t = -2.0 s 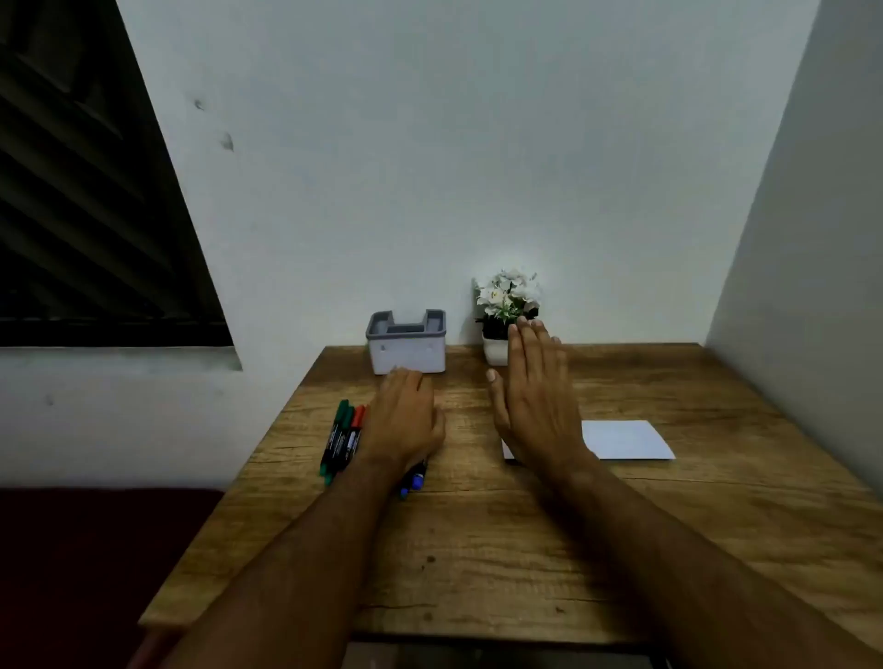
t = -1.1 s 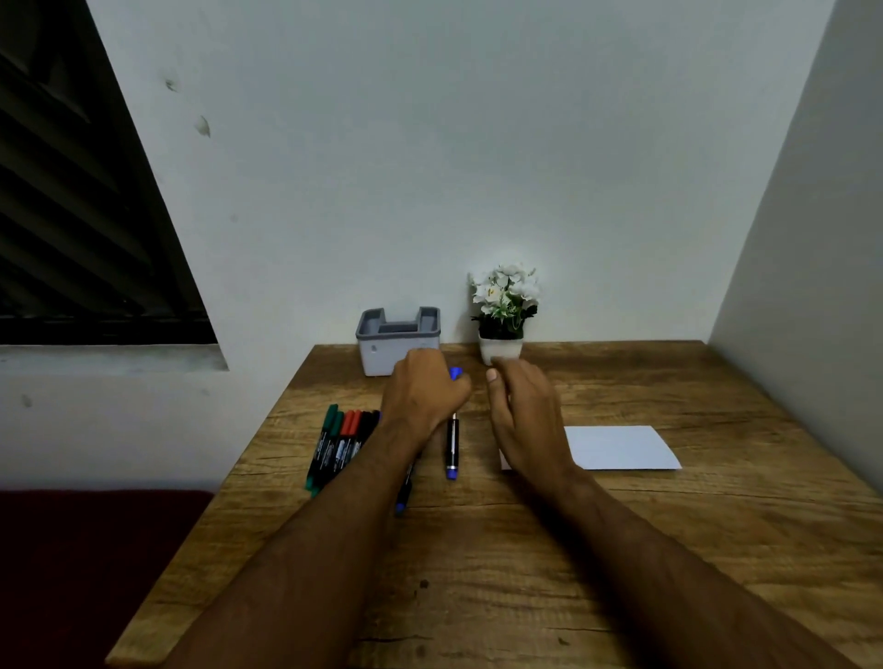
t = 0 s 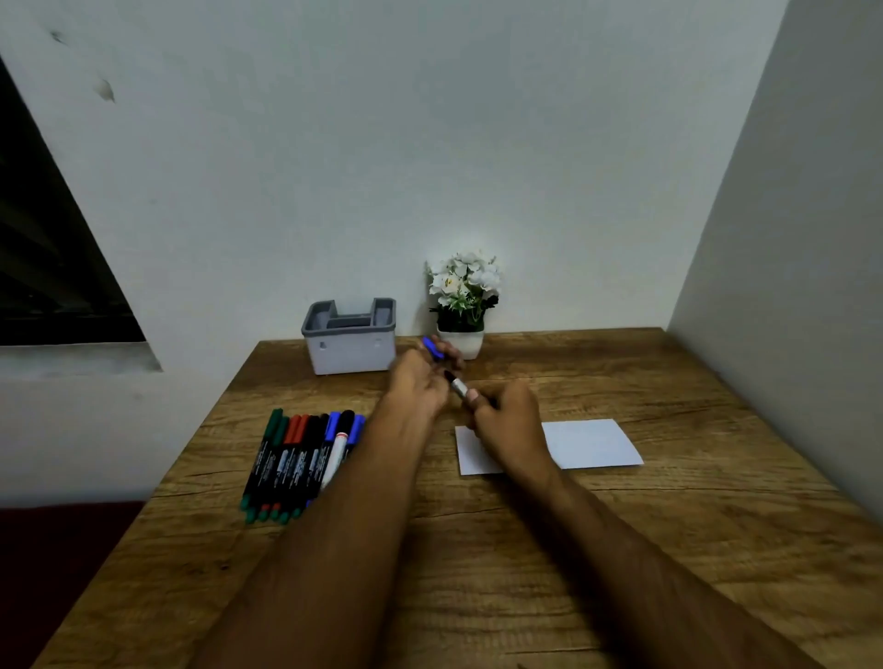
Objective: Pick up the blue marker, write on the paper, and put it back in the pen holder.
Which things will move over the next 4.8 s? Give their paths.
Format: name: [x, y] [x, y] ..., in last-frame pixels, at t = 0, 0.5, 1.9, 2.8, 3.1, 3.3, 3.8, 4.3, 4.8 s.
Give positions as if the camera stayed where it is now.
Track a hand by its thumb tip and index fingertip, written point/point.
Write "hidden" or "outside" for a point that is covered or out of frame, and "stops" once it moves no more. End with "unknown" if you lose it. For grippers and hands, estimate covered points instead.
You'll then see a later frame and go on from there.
thick blue permanent marker: [472, 397] [517, 399] [561, 385] [542, 422] [531, 427] [531, 425] [531, 425] [535, 420] [537, 417]
white slip of paper: [555, 446] [555, 446] [551, 448] [537, 435] stops
wide blue marker cap: [433, 348] [448, 390] [457, 394] stops
left hand: [434, 349]/[443, 340] [463, 396]/[443, 391] [472, 449]/[498, 416] [482, 451]/[504, 405] stops
right hand: [473, 393]/[462, 413] [513, 377]/[509, 384] [555, 393]/[548, 381] [515, 436]/[507, 429] [505, 440]/[498, 434] [505, 439]/[498, 434] [504, 441]/[501, 439] [507, 435]/[509, 441] [511, 432]/[513, 438]

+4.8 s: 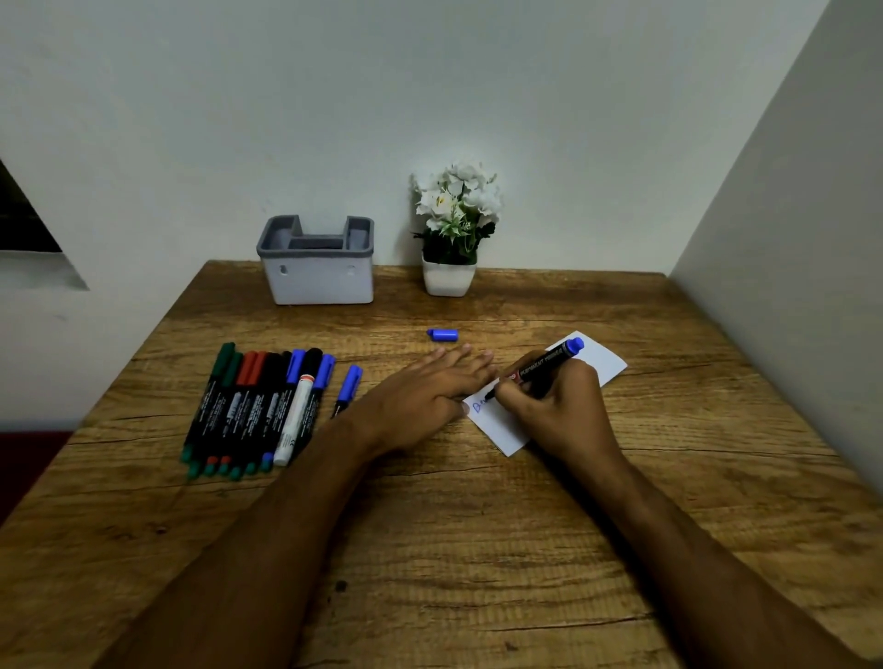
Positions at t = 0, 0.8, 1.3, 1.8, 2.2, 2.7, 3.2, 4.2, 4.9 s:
thick blue permanent marker: [535, 367] [537, 367] [567, 353] [571, 324] [552, 339] [539, 345] [539, 333] [374, 234] [363, 242]
wide blue marker cap: [443, 335] [443, 335] [443, 335] [455, 330] [465, 325] [487, 334] [485, 316] [361, 192] [358, 210]
left hand: [464, 400]/[497, 356] [464, 402]/[496, 357] [474, 382]/[484, 345] [450, 332]/[462, 337] [464, 314]/[464, 311] [483, 335]/[489, 327] [482, 325]/[481, 308] [380, 218]/[368, 196] [369, 223]/[355, 203]
right hand: [504, 382]/[505, 389] [506, 381]/[510, 392] [533, 359]/[529, 366] [532, 328]/[525, 334] [524, 329]/[511, 321] [516, 339]/[525, 338] [522, 316]/[532, 339] [382, 249]/[375, 237] [374, 229]/[367, 226]

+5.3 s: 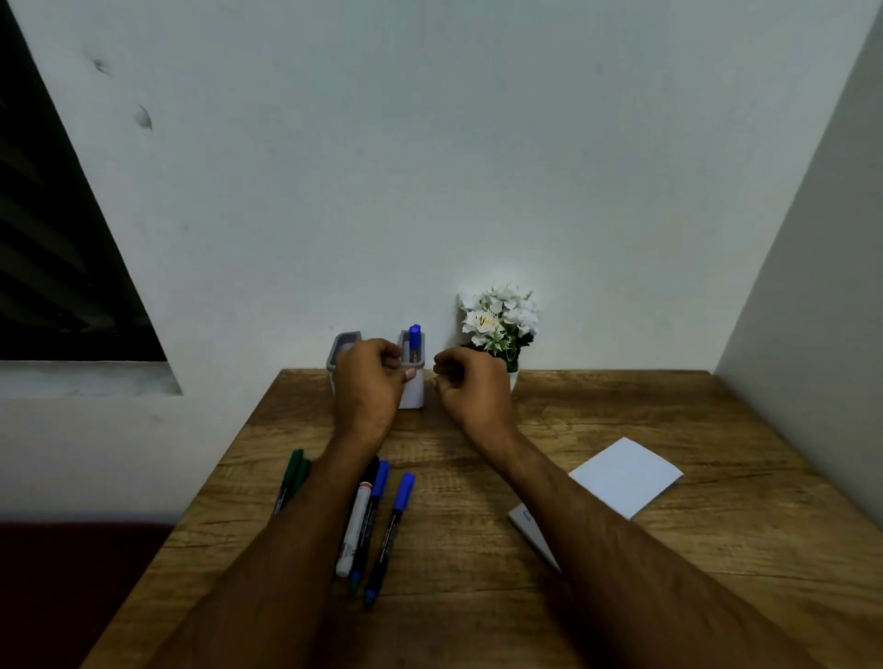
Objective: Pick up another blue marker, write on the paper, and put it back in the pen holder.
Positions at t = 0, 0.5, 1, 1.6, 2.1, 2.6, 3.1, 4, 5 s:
slim blue marker: [389, 537] [382, 545] [493, 480] [512, 463] [569, 478] [608, 421] [629, 488] [602, 501] [608, 491]
slim blue marker cap: [404, 492] [402, 507] [478, 426] [489, 421] [499, 435] [493, 453] stops
left hand: [411, 368]/[399, 353] [430, 490]/[424, 461] [472, 407]/[469, 389] [479, 410]/[502, 413] [511, 436]/[496, 432] [526, 488]/[550, 473] [525, 503]/[542, 466] stops
right hand: [440, 374]/[439, 355] [454, 432]/[455, 409] [466, 445]/[467, 459] [502, 430]/[497, 459] [546, 449]/[532, 455] [597, 432]/[574, 411] [582, 483]/[582, 486] [562, 504]/[555, 505] [568, 493]/[562, 499]

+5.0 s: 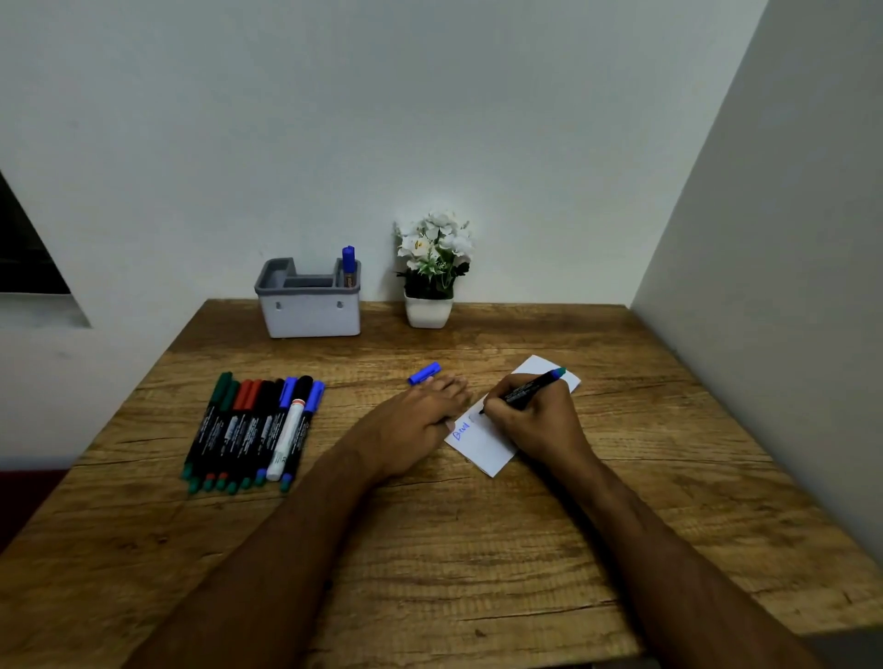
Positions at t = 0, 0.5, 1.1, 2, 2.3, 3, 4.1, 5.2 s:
slim blue marker: [524, 390] [525, 388] [522, 391] [539, 365] [529, 359] [495, 370] [359, 317] [278, 282]
slim blue marker cap: [425, 374] [425, 374] [425, 374] [434, 369] [437, 368] [440, 361] [319, 293] [273, 259]
left hand: [453, 413]/[473, 380] [452, 413]/[474, 382] [452, 416]/[475, 383] [439, 377]/[458, 350] [438, 368]/[445, 353] [434, 362]/[437, 356] [328, 300]/[305, 277] [274, 272]/[264, 257]
right hand: [493, 402]/[487, 407] [494, 398]/[488, 405] [491, 398]/[487, 406] [506, 370]/[500, 365] [497, 363]/[493, 365] [476, 363]/[470, 357] [367, 326]/[365, 313] [292, 276]/[287, 260]

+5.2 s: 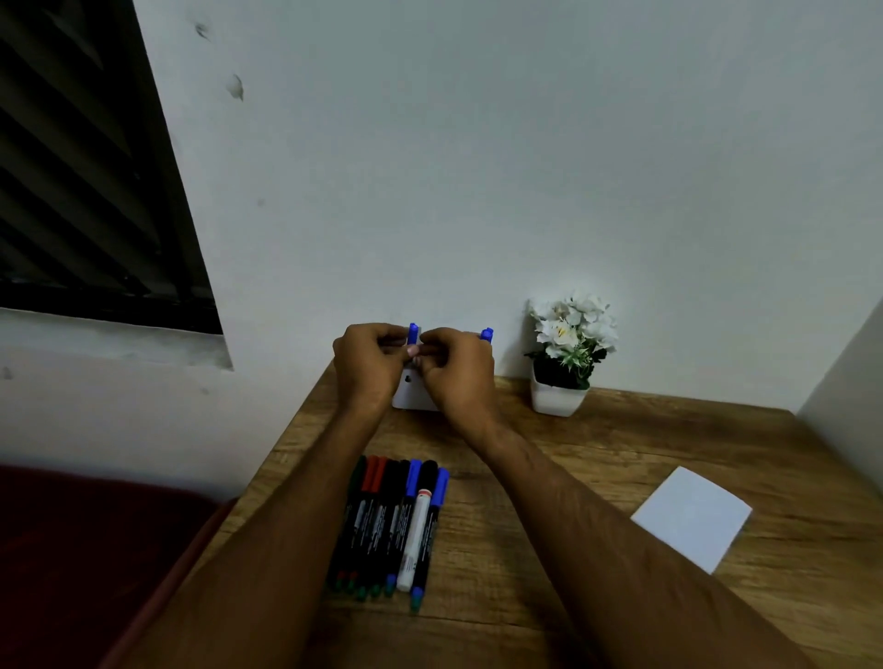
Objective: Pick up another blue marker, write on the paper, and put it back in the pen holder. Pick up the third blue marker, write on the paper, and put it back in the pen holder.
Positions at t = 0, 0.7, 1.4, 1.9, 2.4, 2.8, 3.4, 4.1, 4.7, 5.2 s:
slim blue marker with green end: [429, 537] [429, 537] [489, 516] [535, 501] [588, 498] [646, 520] [709, 486] [730, 533] [715, 526] [715, 522]
white slip of paper: [677, 537] [677, 537] [677, 537] [677, 537] [677, 537] [677, 537] [677, 537] [685, 578] [675, 576] [675, 576]
slim blue marker cap: [440, 487] [440, 487] [488, 464] [525, 446] [554, 444] [524, 432] [538, 458] [556, 489] stops
left hand: [411, 348]/[403, 331] [463, 483]/[455, 452] [477, 459]/[483, 450] [509, 429]/[521, 416] [549, 430]/[559, 421] [532, 416]/[520, 405] [621, 511]/[633, 502] [633, 553]/[632, 499] [628, 552]/[636, 498] [627, 551]/[637, 502]
right hand: [428, 353]/[424, 336] [476, 446]/[469, 432] [520, 463]/[515, 452] [531, 460]/[533, 488] [559, 461]/[559, 492] [620, 474]/[607, 499] [667, 473]/[662, 462] [669, 539]/[658, 529] [661, 537]/[652, 532] [666, 532]/[658, 536]

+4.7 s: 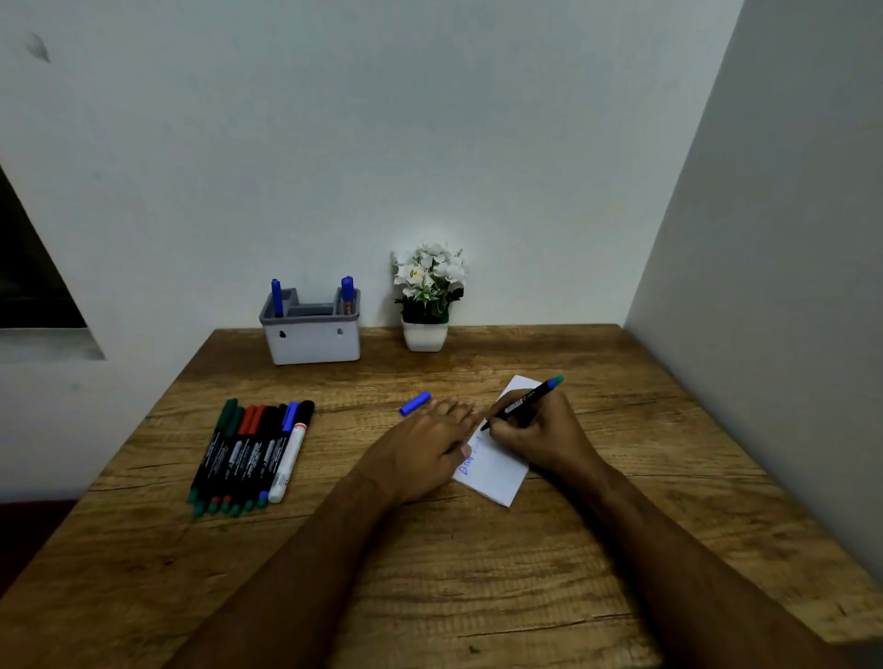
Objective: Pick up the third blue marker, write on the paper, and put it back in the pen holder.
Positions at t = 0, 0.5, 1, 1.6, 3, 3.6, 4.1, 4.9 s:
slim blue marker with green end: [524, 401] [525, 399] [529, 395] [532, 395] [516, 382] [493, 412] [480, 410] [381, 345]
slim blue marker cap: [415, 403] [415, 403] [415, 403] [415, 403] hidden [421, 394] [436, 395] [359, 319]
left hand: [471, 439]/[480, 399] [470, 438]/[481, 402] [471, 439]/[480, 401] [470, 440]/[481, 402] [416, 399]/[428, 399] [416, 390]/[418, 381] [430, 390]/[435, 383] [360, 313]/[345, 294]
right hand: [496, 423]/[489, 420] [501, 419]/[494, 423] [503, 415]/[498, 420] [503, 412]/[500, 417] [485, 394]/[479, 390] [461, 402]/[450, 394] [450, 400]/[456, 403] [392, 366]/[386, 339]

